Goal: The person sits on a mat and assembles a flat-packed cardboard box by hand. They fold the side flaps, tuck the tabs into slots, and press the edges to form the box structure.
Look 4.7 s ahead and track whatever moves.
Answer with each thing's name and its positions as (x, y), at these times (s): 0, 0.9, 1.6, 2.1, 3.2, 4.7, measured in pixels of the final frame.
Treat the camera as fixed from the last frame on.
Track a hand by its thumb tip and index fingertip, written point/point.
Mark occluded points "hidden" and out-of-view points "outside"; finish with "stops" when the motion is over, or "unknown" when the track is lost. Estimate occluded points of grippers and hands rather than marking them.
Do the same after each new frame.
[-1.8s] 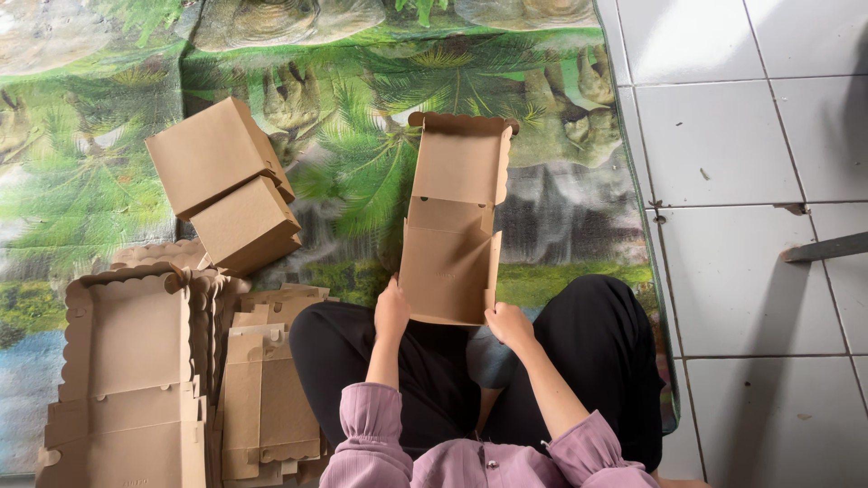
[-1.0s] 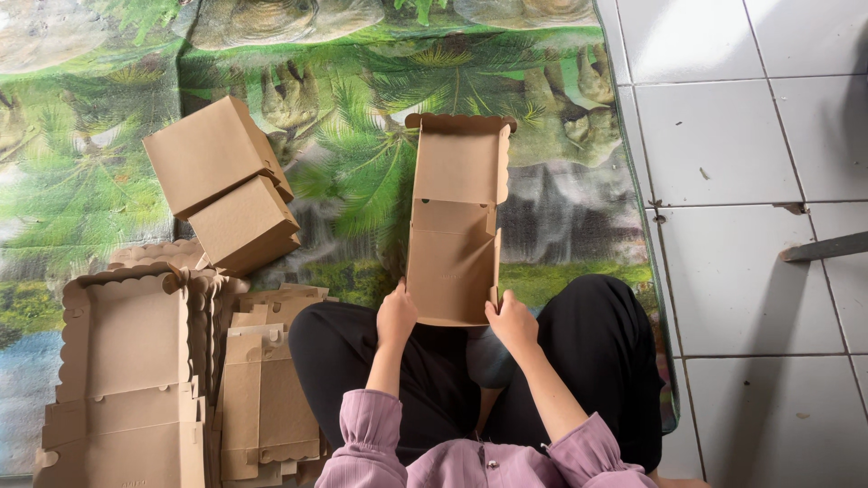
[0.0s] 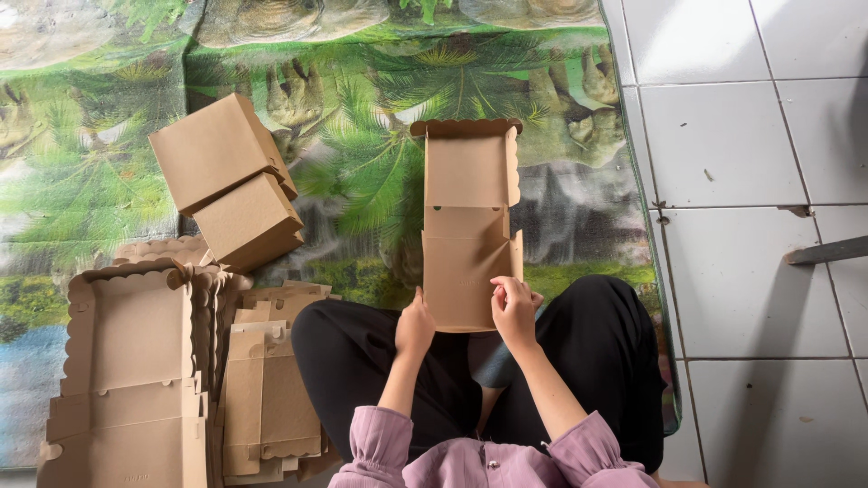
left hand: (423, 309)/(421, 289) (445, 309)/(437, 313) (438, 258)/(432, 252) (426, 256)/(428, 252) stops
right hand: (499, 294)/(492, 285) (492, 294)/(487, 286) (483, 304)/(478, 299) (444, 233)/(448, 231) (436, 258)/(435, 254) (428, 250)/(432, 251)

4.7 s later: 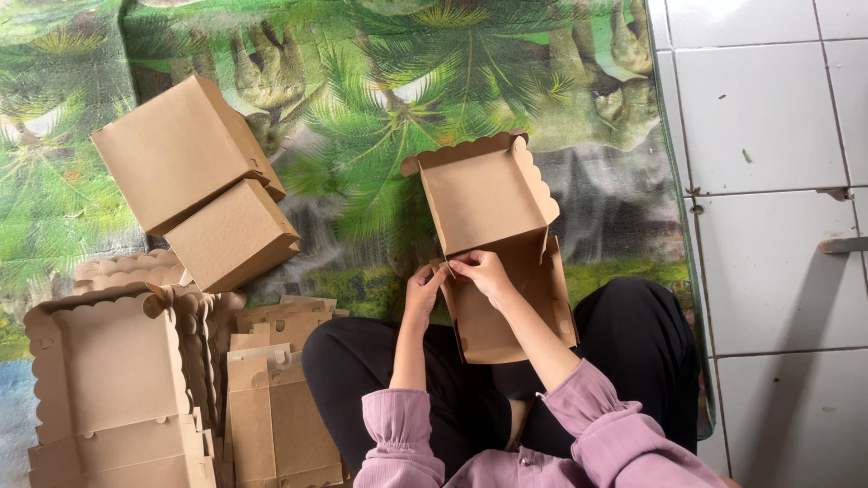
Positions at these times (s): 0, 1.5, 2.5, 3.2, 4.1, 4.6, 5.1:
left hand: (449, 269)/(449, 265) (450, 273)/(440, 275) (447, 265)/(438, 263) (510, 243)/(500, 232) (530, 327)/(529, 290) (518, 350)/(524, 304) (533, 345)/(540, 300)
right hand: (447, 262)/(450, 261) (448, 274)/(448, 262) (579, 277)/(574, 259) (562, 295)/(548, 286) (563, 253)/(556, 257) (551, 262)/(554, 253) (545, 266)/(550, 258)

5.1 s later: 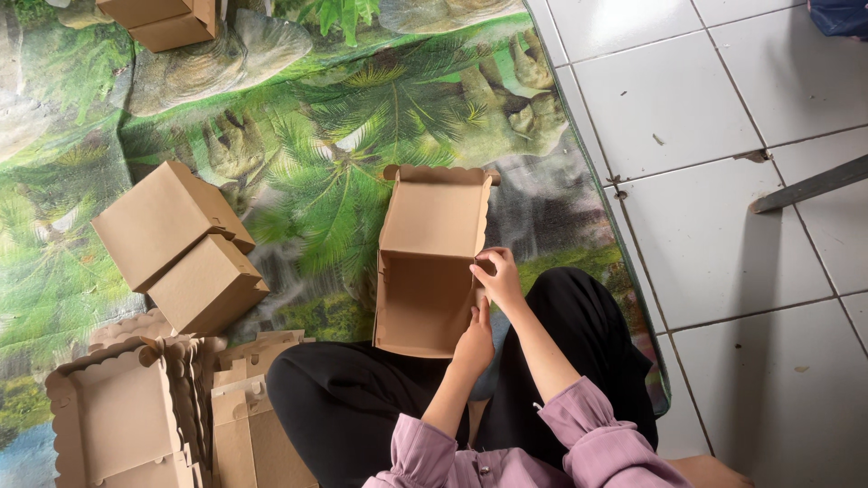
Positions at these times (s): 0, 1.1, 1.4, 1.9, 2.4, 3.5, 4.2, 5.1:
brown cardboard box with scalloped lid: (431, 262) (434, 258) (433, 256) (435, 256) (433, 260) (433, 263) (457, 228) (446, 238)
left hand: (479, 342)/(480, 299) (464, 266)/(461, 265) (474, 261)/(472, 257) (475, 268)/(473, 265) (475, 277)/(473, 276) (474, 276)/(467, 271) (369, 319)/(356, 309) (392, 328)/(369, 298)
right hand: (472, 266)/(478, 259) (483, 272)/(491, 256) (485, 271)/(493, 256) (477, 265)/(490, 251) (474, 271)/(485, 256) (477, 271)/(482, 283) (472, 265)/(471, 276) (493, 266)/(497, 260)

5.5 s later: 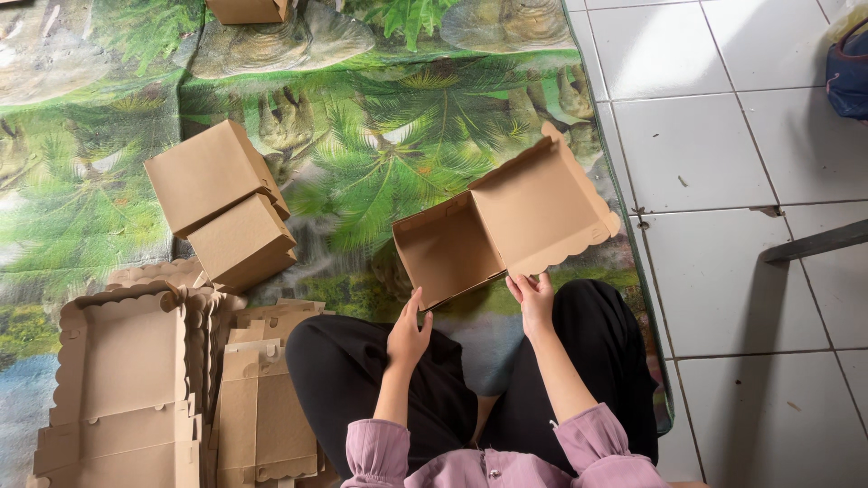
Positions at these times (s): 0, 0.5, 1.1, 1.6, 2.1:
brown cardboard box with scalloped lid: (490, 228) (453, 242) (481, 251) (476, 264) (463, 269)
left hand: (430, 315)/(420, 286) (429, 315)/(422, 287) (475, 354)/(475, 350) (434, 252)/(420, 228) (415, 233)/(421, 232)
right hand: (518, 278)/(531, 263) (505, 279)/(504, 255) (531, 267)/(541, 258) (529, 272)/(539, 256) (519, 267)/(521, 258)

